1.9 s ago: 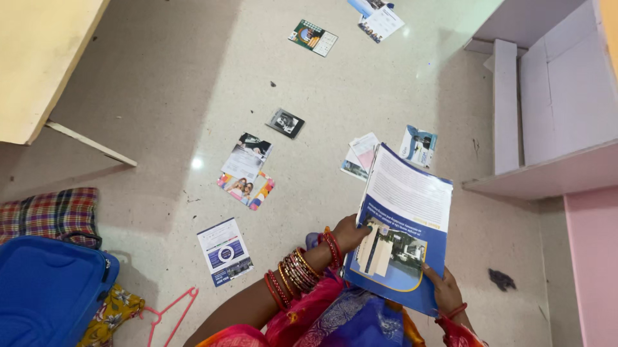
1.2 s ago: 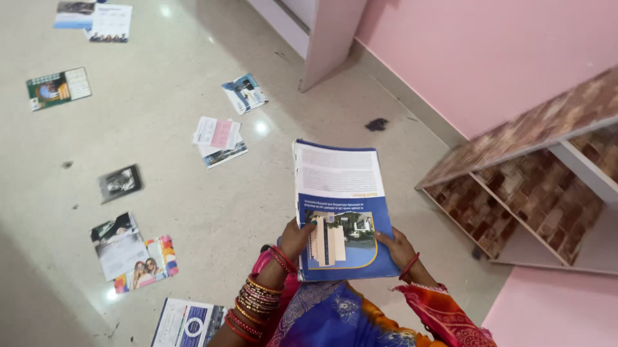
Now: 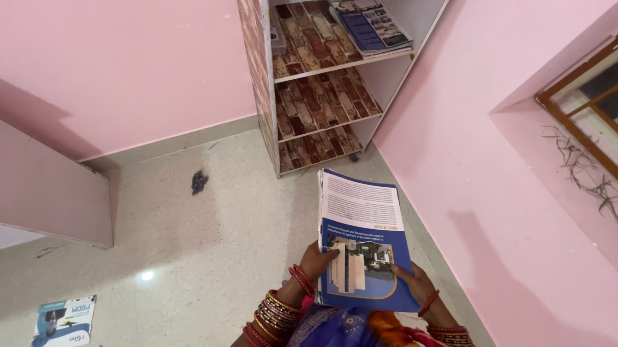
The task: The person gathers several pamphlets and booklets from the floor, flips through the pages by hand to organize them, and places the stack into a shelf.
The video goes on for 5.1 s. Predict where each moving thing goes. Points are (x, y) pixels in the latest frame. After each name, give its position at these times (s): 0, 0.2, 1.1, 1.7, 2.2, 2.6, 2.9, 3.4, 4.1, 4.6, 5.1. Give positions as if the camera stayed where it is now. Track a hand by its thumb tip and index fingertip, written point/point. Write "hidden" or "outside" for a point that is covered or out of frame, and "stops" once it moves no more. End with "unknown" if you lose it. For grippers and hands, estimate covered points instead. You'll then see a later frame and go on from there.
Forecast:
stack of pamphlets: (363, 239) (371, 216) (371, 143) (381, 132) (463, 152) (455, 36) (438, 53) (438, 54) (425, 53) stops
blue and white brochure with building photo: (365, 239) (373, 219) (370, 154) (380, 146) (415, 104) (460, 50) (435, 57) (434, 56) (442, 62) (447, 56) (443, 55)
left hand: (336, 252)/(337, 245) (344, 231)/(344, 225) (346, 169)/(344, 165) (355, 163)/(353, 160) (398, 155)/(408, 144) (415, 78)/(410, 67) (404, 66)/(401, 59) (403, 64)/(394, 51) (408, 72)/(401, 58) (412, 71)/(405, 55) (410, 95)/(411, 64)
right hand: (393, 266)/(390, 260) (400, 246)/(397, 241) (398, 173)/(395, 170) (404, 171)/(401, 164) (446, 157)/(444, 150) (487, 82)/(482, 73) (471, 72)/(467, 70) (462, 73)/(473, 59) (482, 73)/(485, 67) (478, 97)/(481, 76) (476, 109)/(472, 94)

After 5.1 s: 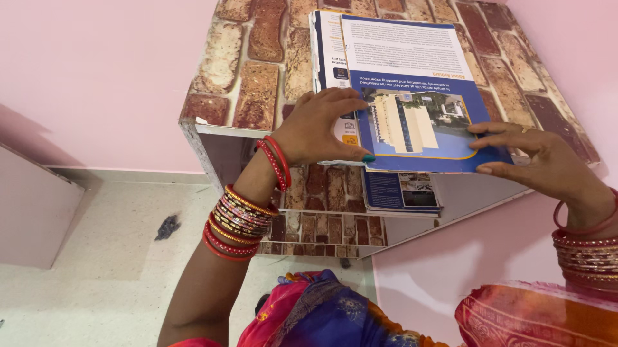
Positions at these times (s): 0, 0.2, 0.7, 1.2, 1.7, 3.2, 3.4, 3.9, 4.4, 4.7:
blue and white brochure with building photo: (415, 89) (419, 88) (417, 90) (421, 92) (422, 94) (445, 170) (390, 173) (370, 170) (373, 165) (378, 161)
left hand: (365, 160)/(363, 106) (363, 169)/(366, 117) (364, 178)/(368, 125) (369, 159)/(370, 113) (368, 135)/(374, 109) (378, 175)/(380, 158) (359, 196)/(359, 182) (352, 195)/(340, 182) (352, 189)/(344, 175) (344, 187)/(341, 179)
right hand: (480, 178)/(471, 151) (488, 186)/(475, 157) (500, 171)/(489, 159) (527, 129)/(523, 123) (519, 147)/(518, 138) (516, 195)/(511, 186) (458, 191)/(444, 181) (411, 198)/(402, 187) (400, 190)/(395, 192) (395, 170)/(392, 174)

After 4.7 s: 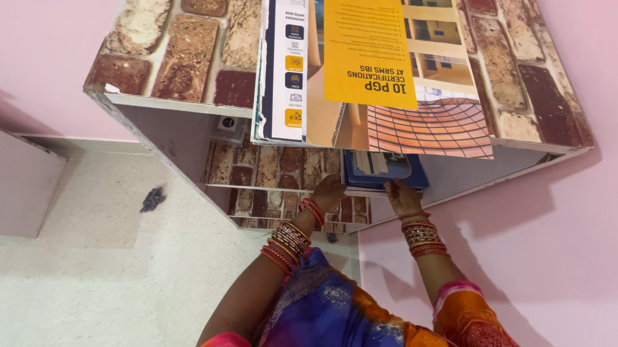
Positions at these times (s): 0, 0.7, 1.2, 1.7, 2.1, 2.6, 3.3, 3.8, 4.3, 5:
blue and white brochure with building photo: (383, 166) (391, 176) (385, 195) stops
yellow and tan 10 PGP Certifications pamphlet: (394, 66) (394, 66) (394, 66) (430, 87) (444, 96) (424, 151) (375, 163) (296, 163) (262, 204) (315, 203)
left hand: (344, 187)/(343, 176) (347, 194)/(351, 183) (339, 154)/(336, 130) (352, 163)/(358, 136) (362, 167)/(365, 144) (375, 193)/(360, 134) (313, 197)/(310, 168) (252, 210)/(260, 197) (246, 236)/(252, 229) (284, 213)/(283, 204)
right hand: (399, 178)/(395, 182) (386, 199)/(387, 211) (465, 191)/(465, 173) (371, 157)/(373, 138) (443, 156)/(434, 152) (409, 252)/(407, 243) (448, 214)/(456, 186) (377, 232)/(393, 200) (327, 233)/(329, 205) (351, 211)/(356, 194)

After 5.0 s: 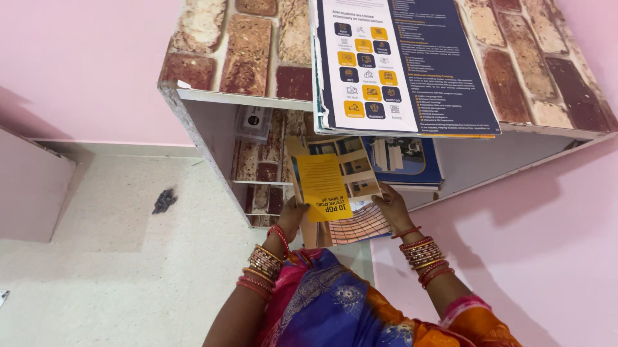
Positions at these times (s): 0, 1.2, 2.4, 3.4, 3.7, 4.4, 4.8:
yellow and tan 10 PGP Certifications pamphlet: (338, 191) (403, 177) (408, 182) (355, 203) stops
navy and white booklet with icon grid: (404, 53) (404, 53) (404, 53) (440, 49) (433, 50) (358, 133) (196, 84)
left hand: (307, 202)/(306, 195) (373, 178)/(367, 163) (379, 204)/(382, 186) (367, 118)/(368, 102) (368, 119)/(372, 98) (304, 113)/(292, 83) (158, 123)/(147, 102)
right hand: (373, 196)/(376, 180) (429, 181)/(432, 173) (398, 215)/(395, 201) (383, 125)/(383, 106) (426, 99)/(420, 95) (401, 199)/(389, 183) (417, 168)/(416, 141)

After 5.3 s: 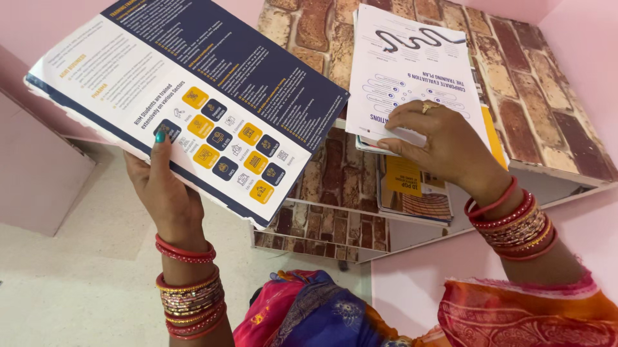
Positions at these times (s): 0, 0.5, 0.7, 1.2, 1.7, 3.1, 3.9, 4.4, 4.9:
navy and white booklet with icon grid: (198, 101) (198, 105) (203, 116) (267, 140) (287, 208) (316, 171) (416, 226) (414, 207) (401, 208)
white training plan pamphlet with winding road graphic: (415, 79) (426, 82) (434, 77) (422, 43) (277, 106) (292, 217) (411, 188) (414, 184) (409, 187)
left hand: (160, 137)/(147, 120) (160, 142)/(146, 123) (162, 148)/(150, 125) (213, 154)/(205, 130) (219, 154)/(217, 130) (269, 253)/(268, 241) (365, 199)/(357, 184) (369, 189)/(368, 183) (375, 195)/(368, 188)
right hand: (386, 147)/(389, 127) (361, 124)/(366, 113) (396, 81)/(390, 75) (462, 57)/(454, 54) (314, 213)/(294, 200) (337, 220)/(333, 211) (428, 195)/(428, 185) (430, 187)/(434, 184) (415, 197)/(424, 192)

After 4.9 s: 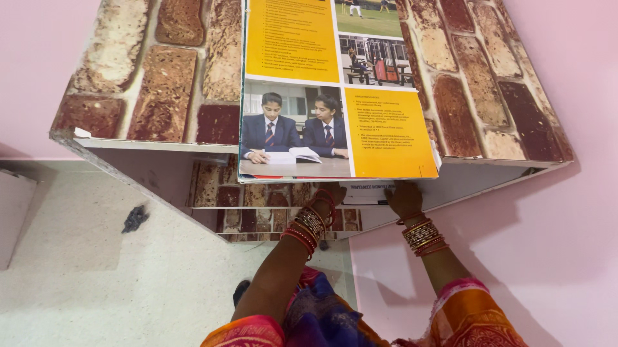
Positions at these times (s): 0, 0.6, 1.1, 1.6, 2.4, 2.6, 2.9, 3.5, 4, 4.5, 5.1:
navy and white booklet with icon grid: (372, 203) (381, 210) (406, 228) hidden hidden hidden hidden hidden hidden hidden hidden
white training plan pamphlet with winding road graphic: (367, 191) (358, 234) (358, 234) (358, 234) (358, 234) (358, 234) (358, 234) (358, 234) (358, 234) (358, 234) hidden
yellow Infrastructure pamphlet with student photos: (341, 85) (341, 85) (409, 59) (422, 65) (401, 119) (402, 112) (378, 101) (186, 106) (149, 116) (151, 115) (211, 146)
red and white photo collage pamphlet: hidden hidden hidden hidden (428, 63) (428, 63) (428, 63) (428, 63) (326, 150) (356, 115) (212, 126)
left hand: (345, 188)/(338, 181) (313, 197)/(319, 183) (306, 148)/(306, 120) (319, 143)/(323, 119) (330, 106)/(320, 60) (324, 110)/(309, 62) (301, 111)/(280, 68) (89, 154)/(87, 122) (48, 169)/(48, 141) (52, 172)/(50, 143) (162, 143)/(170, 114)
right hand: (387, 190)/(397, 184) (395, 228)/(385, 221) (367, 152)/(360, 119) (336, 138)/(342, 117) (382, 188)/(381, 186) (351, 225)/(359, 187) (367, 214)/(357, 195) (347, 182)/(339, 155) (308, 193)/(309, 151) (378, 138)/(370, 127) (290, 195)/(258, 177)

